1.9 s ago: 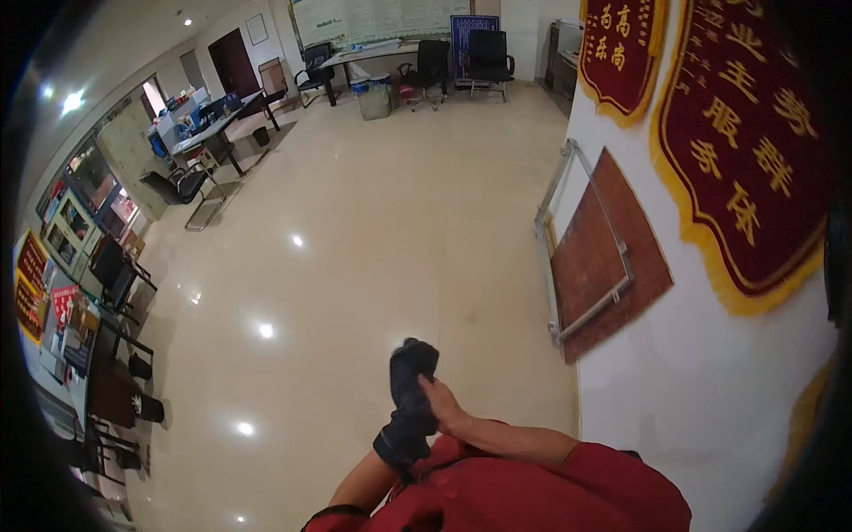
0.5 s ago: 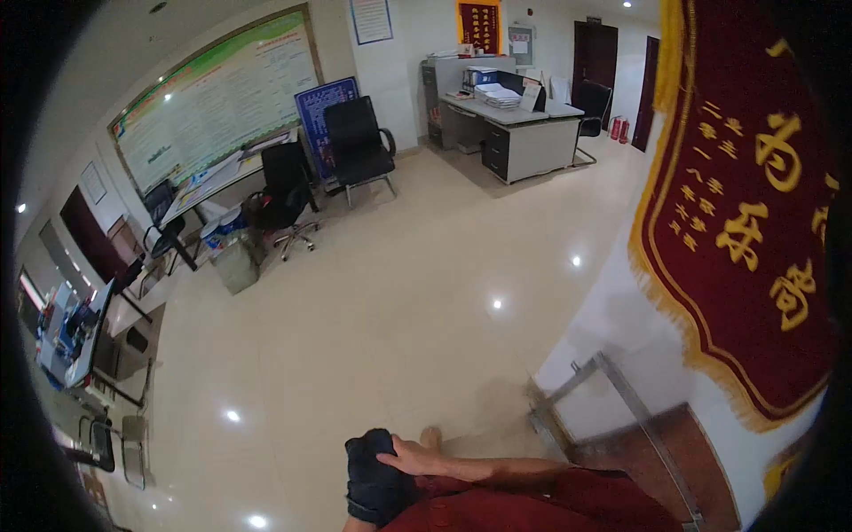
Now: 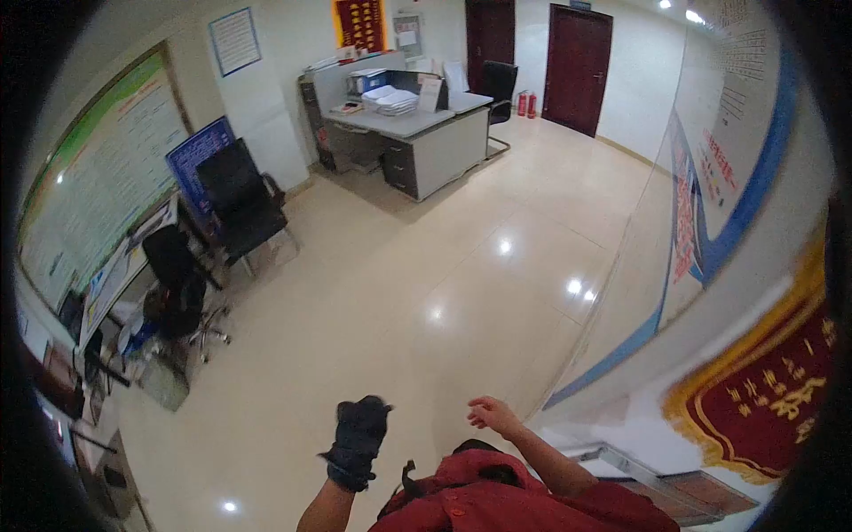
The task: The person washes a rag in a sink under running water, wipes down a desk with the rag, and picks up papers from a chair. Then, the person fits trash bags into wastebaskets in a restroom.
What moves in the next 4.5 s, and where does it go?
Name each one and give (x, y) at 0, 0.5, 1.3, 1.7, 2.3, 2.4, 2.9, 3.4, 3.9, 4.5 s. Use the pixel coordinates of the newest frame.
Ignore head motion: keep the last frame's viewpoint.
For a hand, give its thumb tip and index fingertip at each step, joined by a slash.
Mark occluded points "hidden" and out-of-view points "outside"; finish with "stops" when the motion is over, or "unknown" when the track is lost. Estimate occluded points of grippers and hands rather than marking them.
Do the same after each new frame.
dark blue rag: (357, 440) (372, 278) (421, 139) (397, 137) (413, 122) (413, 120) (445, 120) (457, 113) (472, 106) (471, 99)
left hand: (382, 420)/(382, 414) (395, 262)/(392, 253) (432, 134)/(430, 131) (405, 130)/(401, 128) (414, 119)/(411, 119) (415, 118)/(412, 118) (451, 116)/(447, 114) (462, 108)/(457, 106) (476, 101)/(472, 98) (479, 97)/(477, 98)
right hand: (472, 412)/(467, 409) (483, 253)/(480, 257) (533, 230)/(532, 230) (509, 133)/(509, 136) (490, 124)/(491, 126) (491, 123)/(491, 126) (504, 127)/(505, 131) (531, 128)/(532, 129) (541, 113)/(541, 116) (567, 113)/(567, 114)

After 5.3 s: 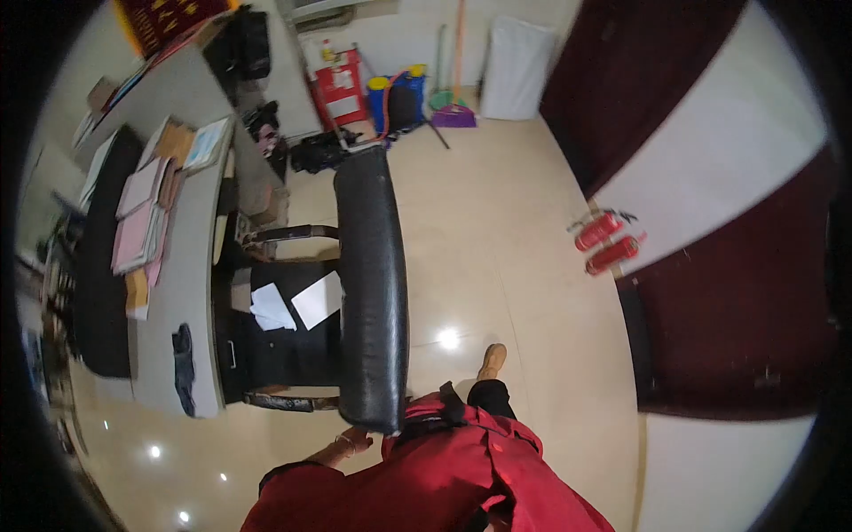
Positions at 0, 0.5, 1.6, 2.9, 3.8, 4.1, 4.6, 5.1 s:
bundle of black trash bags: (321, 152) (321, 152) (321, 152) (318, 152) (307, 164) (323, 163) (327, 148) (319, 116)
left hand: (371, 439)/(370, 430) (453, 388)/(446, 390) (387, 185)/(385, 187) (347, 143)/(341, 148) (345, 140)/(338, 145) (324, 137)/(323, 154) (335, 134)/(334, 139) (325, 111)/(323, 119)
right hand: (543, 480)/(542, 483) (594, 237)/(593, 241) (408, 97)/(410, 99) (317, 154)/(314, 141) (316, 154)/(310, 152) (330, 141)/(323, 145) (334, 118)/(327, 126) (291, 121)/(299, 125)

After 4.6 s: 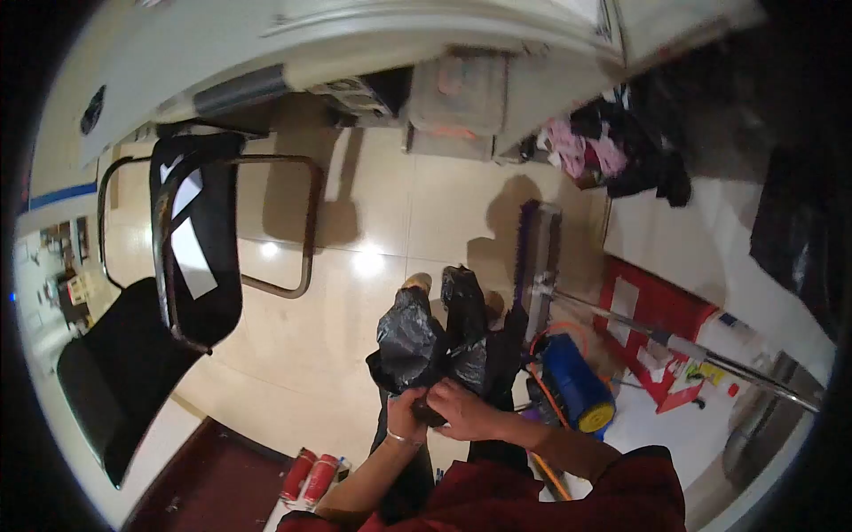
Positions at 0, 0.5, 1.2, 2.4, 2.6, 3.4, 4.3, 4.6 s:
bundle of black trash bags: (429, 343) (325, 474) (277, 409) (323, 420) (277, 414) (364, 428) (423, 389) (394, 390)
crumpled white paper: (182, 189) (182, 189) (182, 189) (193, 271) (122, 310) (704, 159) hidden hidden
flat white sheet of paper: (193, 259) (193, 259) (193, 259) (193, 235) (122, 294) (652, 193) hidden hidden
left hand: (418, 395)/(420, 381) (339, 486)/(351, 457) (302, 460)/(301, 446) (342, 458)/(340, 449) (302, 456)/(299, 447) (379, 460)/(374, 444) (430, 422)/(441, 400) (426, 426)/(423, 400)
right hand: (437, 426)/(429, 402) (330, 422)/(343, 414) (132, 255)/(137, 251) (183, 270)/(186, 269) (127, 289)/(122, 289) (699, 184)/(709, 170) (653, 58)/(664, 43) (643, 69)/(650, 50)

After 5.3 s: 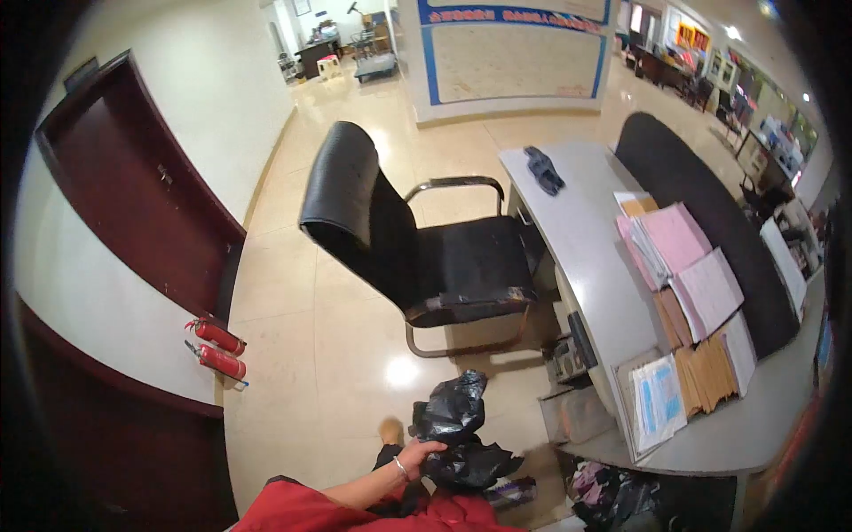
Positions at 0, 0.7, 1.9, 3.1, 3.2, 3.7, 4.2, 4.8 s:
bundle of black trash bags: (459, 432) (212, 411) (184, 258) (300, 117) (307, 109) (371, 67) (423, 51) (509, 46)
left hand: (445, 447)/(449, 437) (191, 410)/(201, 413) (172, 262)/(177, 265) (294, 126)/(302, 129) (304, 118)/(312, 120) (367, 72)/(375, 74) (413, 54)/(419, 57) (503, 38)/(507, 41)
right hand: (543, 494)/(556, 483) (361, 393)/(367, 377) (240, 250)/(242, 258) (304, 106)/(305, 107) (311, 96)/(313, 98) (395, 61)/(396, 63) (469, 57)/(477, 56) (549, 71)/(555, 72)

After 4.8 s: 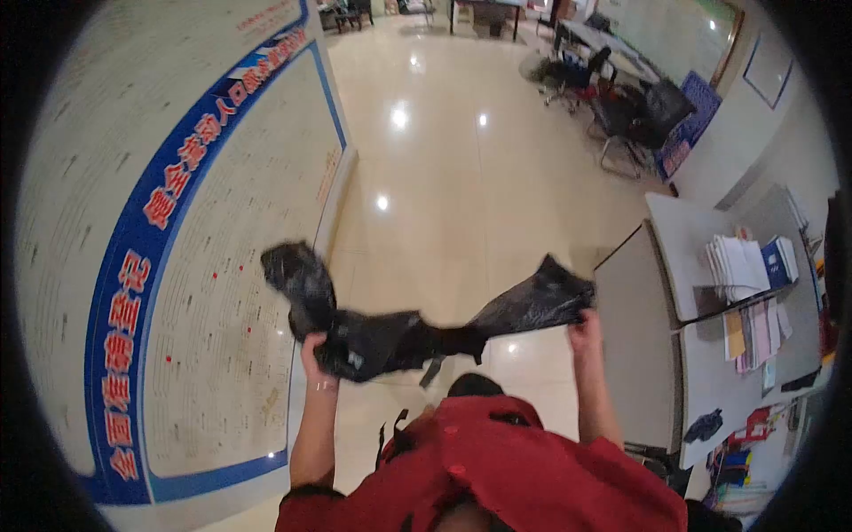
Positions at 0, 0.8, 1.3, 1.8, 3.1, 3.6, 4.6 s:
bundle of black trash bags: (359, 332) (374, 101) (433, 53) (421, 30) (372, 6) (353, 5) (322, 5)
left hand: (317, 335)/(322, 316) (356, 106)/(360, 105) (412, 66)/(421, 74) (389, 41)/(384, 46) (366, 3)/(365, 4) outside (317, 3)/(316, 3)
right hand: (579, 310)/(581, 296) (406, 117)/(400, 124) (437, 42)/(438, 45) (422, 30)/(421, 27) (373, 5)/(372, 6) (357, 4)/(357, 3) (323, 8)/(321, 8)

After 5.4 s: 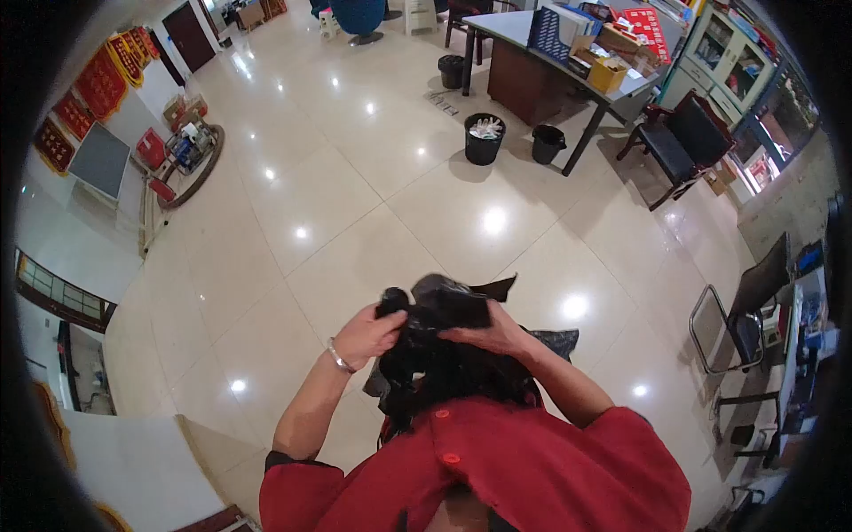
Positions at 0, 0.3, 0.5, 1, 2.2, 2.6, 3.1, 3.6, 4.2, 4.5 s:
bundle of black trash bags: (439, 339) (386, 237) (367, 180) (388, 102) (441, 38) (452, 19) (456, 15) (450, 16) (466, 24) (457, 32)
single black trash bag: hidden hidden (446, 193) (463, 133) (474, 20) (480, 25) (470, 12) (470, 13) (481, 20) (491, 28)
left hand: (404, 313)/(400, 320) (340, 223)/(334, 237) (331, 174)/(327, 184) (378, 101)/(380, 103) (464, 36)/(468, 40) (463, 14)/(470, 16) (457, 5)/(466, 6) (451, 3)/(461, 7) (479, 19)/(478, 22) (462, 26)/(461, 26)
right hand: (444, 333)/(445, 305) (415, 221)/(418, 215) (416, 163)/(417, 166) (448, 109)/(449, 114) (485, 5)/(488, 4) (498, 17)/(500, 22) (508, 6)/(509, 5) (490, 15)/(488, 17) (491, 15)/(490, 17) (528, 28)/(525, 28)

